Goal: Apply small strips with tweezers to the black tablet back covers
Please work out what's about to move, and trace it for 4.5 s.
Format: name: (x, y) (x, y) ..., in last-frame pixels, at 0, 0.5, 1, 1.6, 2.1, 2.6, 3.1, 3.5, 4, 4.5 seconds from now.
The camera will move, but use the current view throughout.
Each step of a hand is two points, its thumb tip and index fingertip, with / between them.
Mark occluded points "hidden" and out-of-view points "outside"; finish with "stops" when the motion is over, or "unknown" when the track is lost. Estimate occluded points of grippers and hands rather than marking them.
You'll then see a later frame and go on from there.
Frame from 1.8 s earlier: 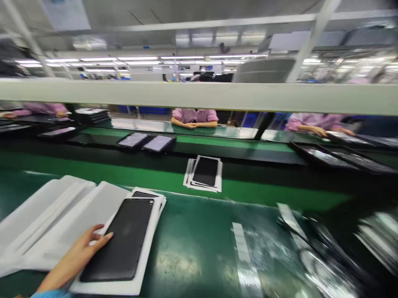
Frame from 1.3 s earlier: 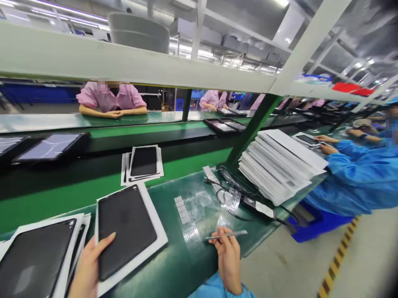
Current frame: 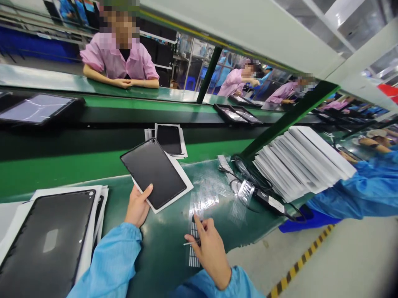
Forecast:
black tablet back cover with white sleeve: (153, 173) (195, 196) (197, 197) (202, 199) (199, 197) (202, 198) (198, 197) (198, 198) (198, 197) (194, 196)
metal tweezers: (192, 243) (222, 228) (222, 233) (223, 234) (231, 231) (224, 227) (225, 227) (226, 227) (225, 227) (220, 235)
left hand: (152, 185)/(148, 176) (183, 213)/(182, 205) (183, 217)/(184, 213) (183, 218)/(184, 216) (185, 220)/(186, 219) (185, 223)/(185, 222) (185, 222)/(186, 220) (185, 223)/(185, 219) (185, 221)/(186, 216) (184, 217)/(182, 224)
right hand: (189, 233)/(192, 214) (222, 228)/(211, 225) (212, 232)/(211, 232) (210, 231)/(211, 231) (222, 226)/(225, 227) (212, 219)/(216, 222) (211, 218)/(214, 221) (212, 219)/(215, 222) (210, 218)/(213, 221) (210, 228)/(210, 228)

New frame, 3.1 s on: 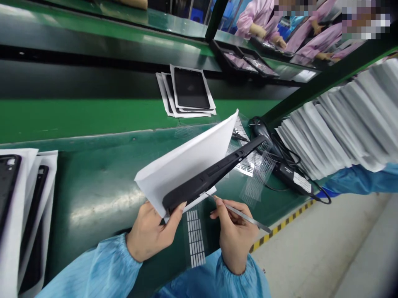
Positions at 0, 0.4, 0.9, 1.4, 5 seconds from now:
metal tweezers: (239, 214) (240, 214) (239, 214) (231, 222) hidden
right hand: (219, 201)/(223, 204) (221, 201)/(224, 205) (217, 201)/(221, 204) (215, 211)/(215, 212) unknown

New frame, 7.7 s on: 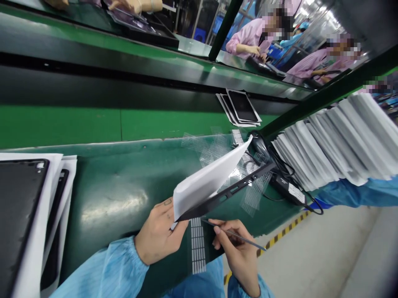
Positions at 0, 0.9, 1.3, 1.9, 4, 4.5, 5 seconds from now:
black tablet back cover with white sleeve: (216, 187) (193, 177) (196, 179) (199, 178) (138, 222) stops
black tablet back cover with white sleeve: (16, 223) (16, 223) (16, 223) (16, 223) outside (75, 221) (180, 174)
metal tweezers: (235, 235) (227, 229) (226, 230) (226, 231) hidden (243, 220) (243, 222)
left hand: (186, 213)/(193, 213) (188, 208)/(191, 202) (189, 209)/(194, 205) (190, 211)/(194, 207) outside unknown
right hand: (217, 228)/(222, 232) (210, 223)/(215, 227) stops

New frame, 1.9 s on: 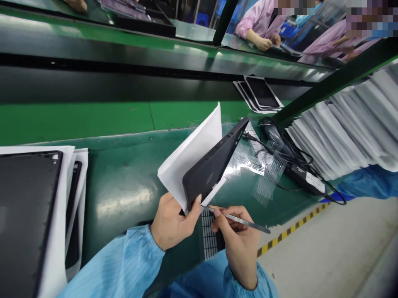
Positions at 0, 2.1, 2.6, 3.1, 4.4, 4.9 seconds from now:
black tablet back cover with white sleeve: (208, 167) (149, 210) stops
black tablet back cover with white sleeve: (25, 219) outside (87, 207) (193, 159) (219, 170) (219, 167)
metal tweezers: (238, 219) hidden (256, 209) (256, 211) (250, 211) (249, 210)
left hand: (200, 199)/(204, 195) outside unknown

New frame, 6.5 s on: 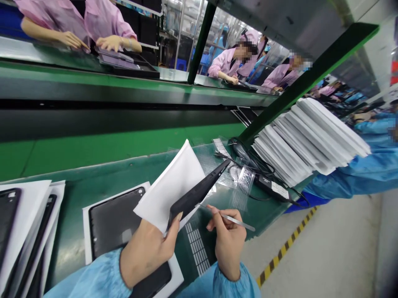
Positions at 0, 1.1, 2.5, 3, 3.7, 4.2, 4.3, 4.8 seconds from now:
metal tweezers: (229, 219) (230, 220) (226, 220) (225, 227) (219, 229) (220, 230) stops
left hand: (176, 220)/(182, 213) (175, 220)/(179, 212) (181, 215)/(188, 196) (181, 216)/(181, 211) (181, 215)/(182, 190) (181, 216)/(182, 193) (181, 216)/(183, 194) (182, 215)/(183, 189)
right hand: (216, 208)/(220, 215) (216, 210)/(222, 216) (212, 211)/(217, 215) (211, 222)/(217, 226) (205, 226)/(212, 230) (205, 228)/(212, 231) stops

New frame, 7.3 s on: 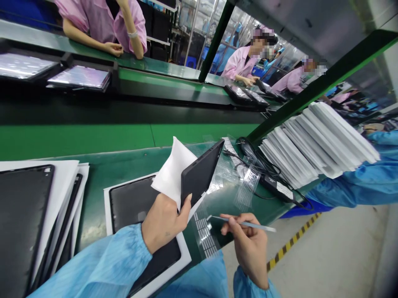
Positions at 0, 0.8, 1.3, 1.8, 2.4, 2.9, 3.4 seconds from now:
metal tweezers: (243, 223) (220, 215) (220, 215) (220, 216) (220, 218) (218, 228) (215, 226)
left hand: (192, 197)/(185, 204) (190, 198)/(189, 194) (191, 197)/(189, 195) stops
right hand: (230, 217)/(237, 222) (207, 208)/(213, 213) (208, 209)/(214, 214) (207, 210)/(213, 214) (206, 213)/(211, 217) (203, 223)/(205, 226) (201, 220)/(202, 223)

